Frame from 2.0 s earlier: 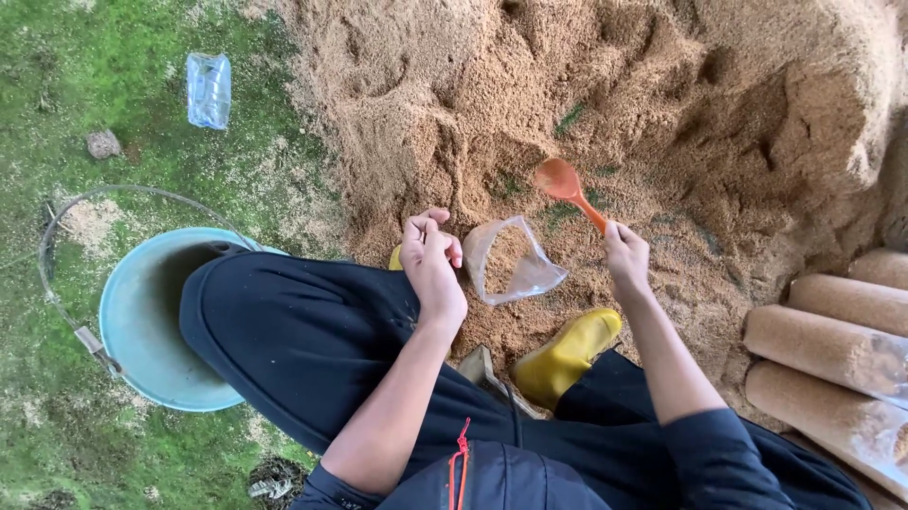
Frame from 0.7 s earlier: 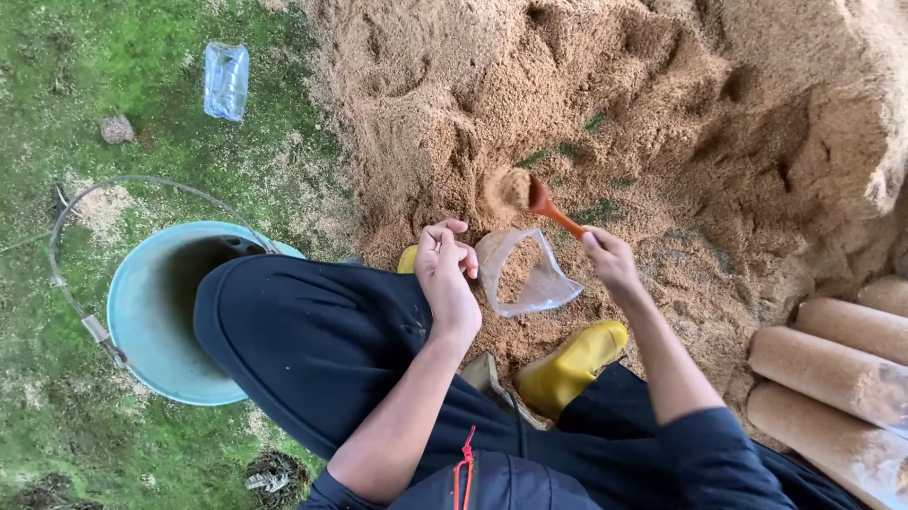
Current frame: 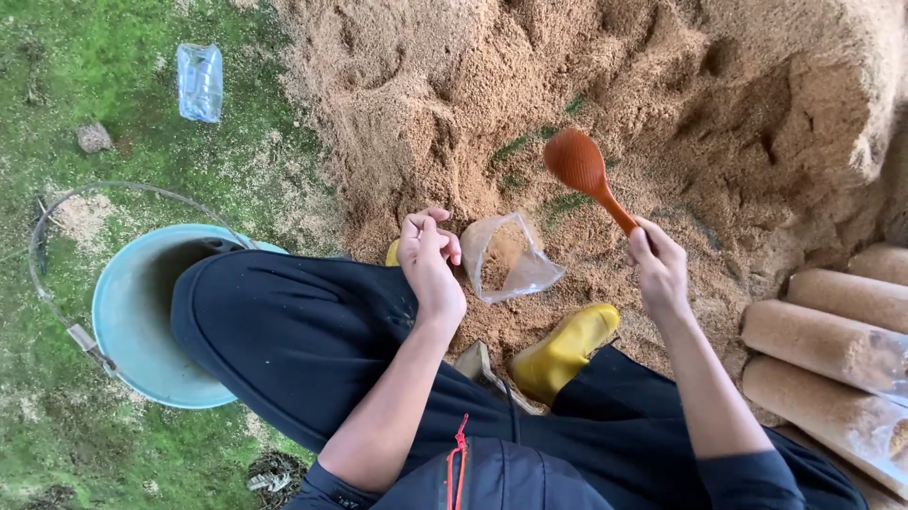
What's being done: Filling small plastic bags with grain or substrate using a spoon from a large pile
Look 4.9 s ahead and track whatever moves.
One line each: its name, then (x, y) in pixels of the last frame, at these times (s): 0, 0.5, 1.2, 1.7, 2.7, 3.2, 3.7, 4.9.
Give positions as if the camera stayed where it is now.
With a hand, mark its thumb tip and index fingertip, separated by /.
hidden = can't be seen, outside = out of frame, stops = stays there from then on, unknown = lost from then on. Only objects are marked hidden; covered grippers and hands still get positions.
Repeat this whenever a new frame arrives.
orange plastic spoon: (596, 187) (505, 203) (577, 212) (545, 203) (571, 225) (537, 211) (499, 196) (564, 160)
right hand: (636, 229)/(624, 220) (524, 229)/(519, 221) (621, 241)/(610, 230) (580, 233)/(573, 227) (623, 248)/(609, 239) (574, 229)/(566, 230) (529, 214)/(520, 213) (606, 197)/(591, 196)

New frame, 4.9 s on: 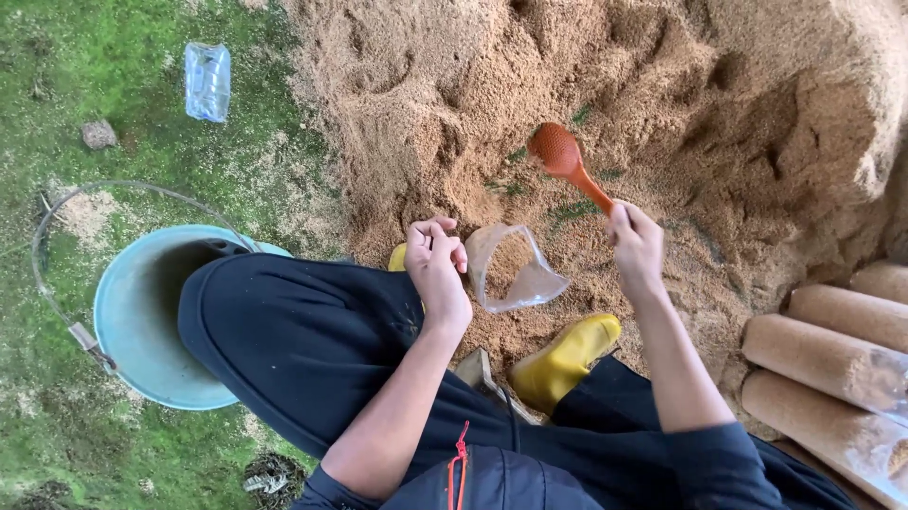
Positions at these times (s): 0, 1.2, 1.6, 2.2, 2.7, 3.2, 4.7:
orange plastic spoon: (575, 170) (444, 106) (513, 190) (555, 234) (617, 249) (609, 261) (585, 240)
left hand: (450, 236)/(447, 237) (435, 228)/(422, 234) (436, 230)/(423, 236) (449, 230)/(437, 232) (541, 242)/(526, 253) (514, 239)/(504, 235) (487, 254)/(458, 247)
right hand: (617, 209)/(601, 206) (481, 120)/(488, 127) (571, 196)/(556, 203) (586, 264)/(577, 255) (657, 296)/(640, 279) (645, 309)/(630, 292) (617, 276)/(606, 264)

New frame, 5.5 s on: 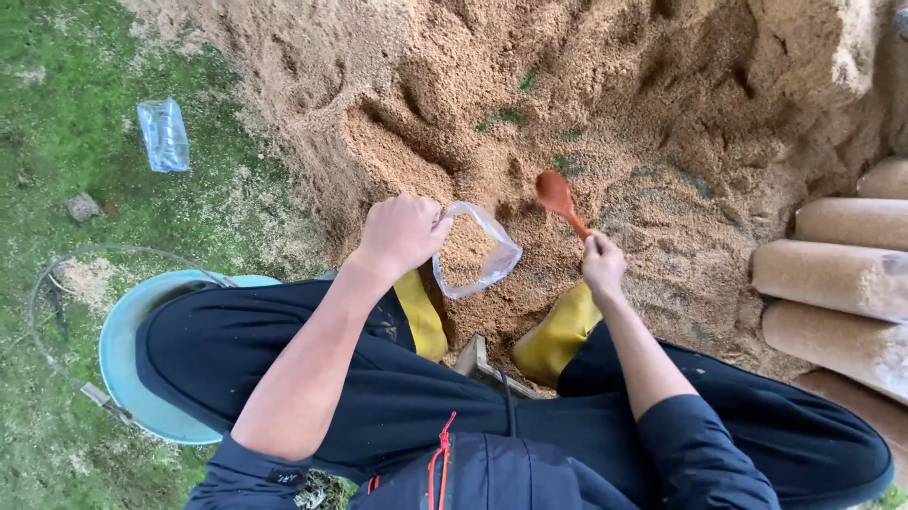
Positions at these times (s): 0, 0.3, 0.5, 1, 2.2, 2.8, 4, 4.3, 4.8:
orange plastic spoon: (565, 208) (519, 217) (532, 198) (550, 197) (543, 203) (543, 199) (541, 199) (547, 181) (508, 202)
left hand: (443, 225)/(422, 238) (436, 238)/(421, 244) (435, 233)/(420, 239) (432, 236)/(418, 248) (425, 241)/(416, 250) (433, 233)/(416, 251) (438, 187)/(436, 194) (435, 191)/(425, 202) (426, 185)/(415, 200)
right hand: (584, 239)/(580, 232) (551, 239)/(541, 233) (572, 228)/(561, 219) (600, 233)/(589, 222) (589, 229)/(575, 217) (554, 234)/(550, 225) (589, 235)/(581, 219) (572, 212)/(564, 203) (535, 224)/(527, 219)

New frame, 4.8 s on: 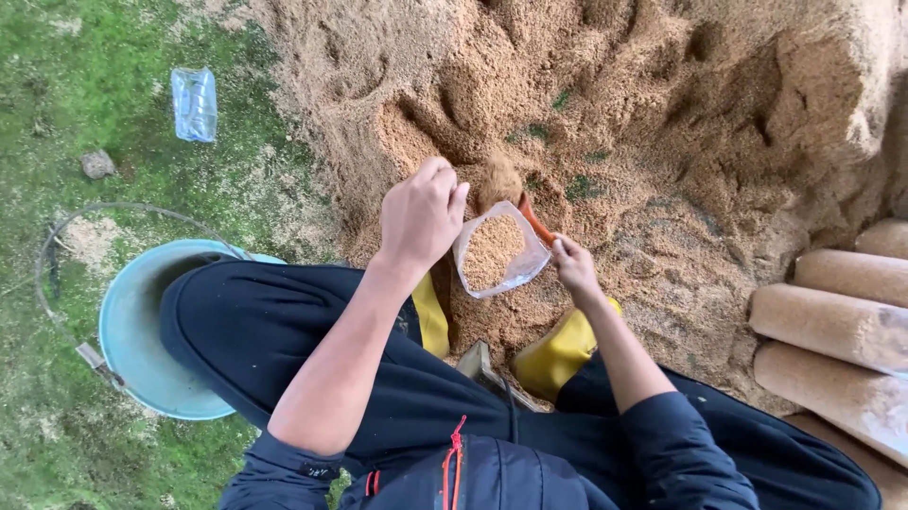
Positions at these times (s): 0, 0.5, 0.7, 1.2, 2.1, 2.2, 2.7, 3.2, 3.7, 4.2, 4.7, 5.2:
orange plastic spoon: (529, 214) (576, 211) (570, 214) (563, 212) (570, 208) (557, 230) (563, 194) (524, 206) (556, 222) (601, 197) (604, 236) (526, 287)
open clear plastic bag of substrate: (501, 251) (501, 251) (501, 251) (501, 251) (501, 251) (501, 251) (501, 249) (498, 245) (498, 248) (512, 236) (528, 248) (562, 250)
left hand: (464, 187)/(450, 200) (452, 186)/(456, 192) (454, 193)/(455, 202) (453, 182)/(431, 219) (473, 250)/(447, 268) (474, 253)/(448, 269) (456, 264)/(444, 266) (454, 249)/(445, 256) (457, 242)/(445, 251) (471, 257)/(452, 270) (467, 263)/(449, 265) (537, 261)/(503, 260)
right hand: (553, 239)/(545, 232) (619, 251)/(603, 236) (620, 259)/(608, 244) (577, 244)/(574, 237) (613, 244)/(598, 230) (607, 262)/(597, 246) (579, 226)/(570, 221) (549, 227)/(540, 219) (602, 250)/(595, 235) (634, 238)/(622, 228) (625, 263)/(620, 256) (565, 299)/(559, 294)

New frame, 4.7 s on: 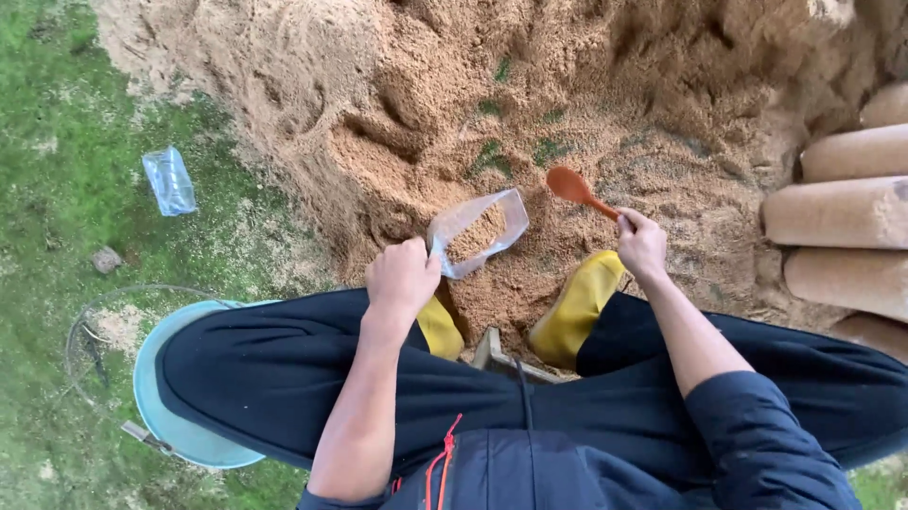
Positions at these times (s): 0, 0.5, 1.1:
orange plastic spoon: (586, 197) (526, 268) (565, 269)
open clear plastic bag of substrate: (478, 232) (507, 225) (492, 225)
left hand: (434, 261)/(422, 267) (496, 241)/(470, 249) (444, 255)/(462, 225)
right hand: (615, 219)/(608, 213) (567, 270)/(562, 267) (621, 257)/(605, 254)

